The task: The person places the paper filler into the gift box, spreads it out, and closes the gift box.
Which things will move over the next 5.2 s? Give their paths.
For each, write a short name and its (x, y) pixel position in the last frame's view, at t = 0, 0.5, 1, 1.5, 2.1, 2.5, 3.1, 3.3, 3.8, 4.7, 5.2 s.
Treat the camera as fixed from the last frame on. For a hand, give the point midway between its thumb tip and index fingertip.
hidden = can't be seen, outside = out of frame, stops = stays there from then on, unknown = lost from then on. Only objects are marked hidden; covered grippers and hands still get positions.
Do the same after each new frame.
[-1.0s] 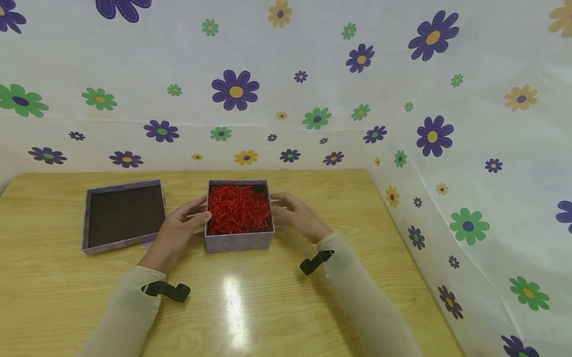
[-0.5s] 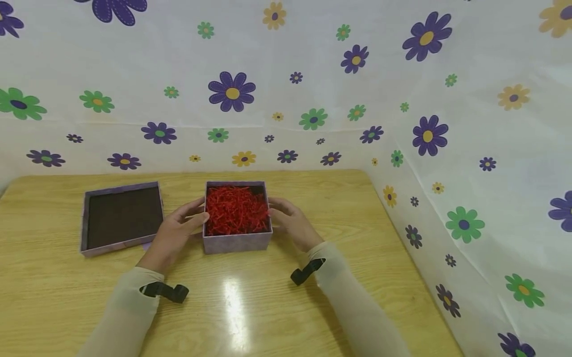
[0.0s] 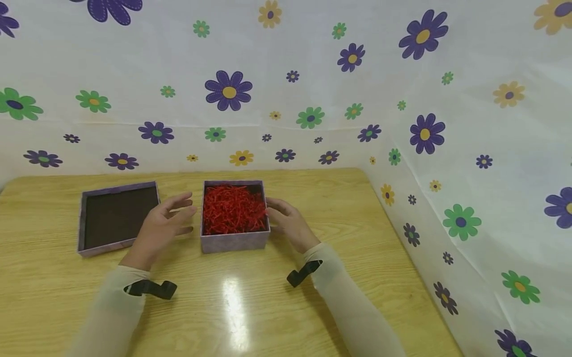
purple gift box lid with ribbon bow: (119, 217) (119, 217) (119, 217) (120, 219) (124, 216) (125, 208) (138, 193) (148, 187) (179, 176) (232, 175) (235, 165)
left hand: (198, 198) (139, 187) (80, 193) (82, 208) (93, 209) (93, 200) (103, 182) (113, 176) (148, 163) (201, 160) (206, 156)
right hand: (267, 203) (267, 203) (267, 204) (267, 204) (267, 204) (267, 204) (267, 205) (267, 205) (271, 188) (267, 171) (273, 162)

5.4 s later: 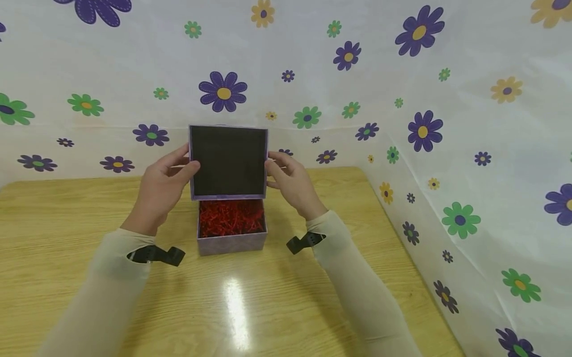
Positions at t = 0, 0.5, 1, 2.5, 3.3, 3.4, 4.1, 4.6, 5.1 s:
purple gift box lid with ribbon bow: (228, 163) (231, 161) (230, 160) (232, 188) (231, 205) (230, 206) (231, 207) (231, 210) (232, 214)
left hand: (198, 152) (201, 159) (196, 164) (204, 202) (205, 222) (205, 223) (206, 225) (206, 230) (207, 233)
right hand: (268, 159) (272, 158) (274, 162) (264, 195) (262, 214) (262, 215) (261, 217) (260, 220) (260, 222)

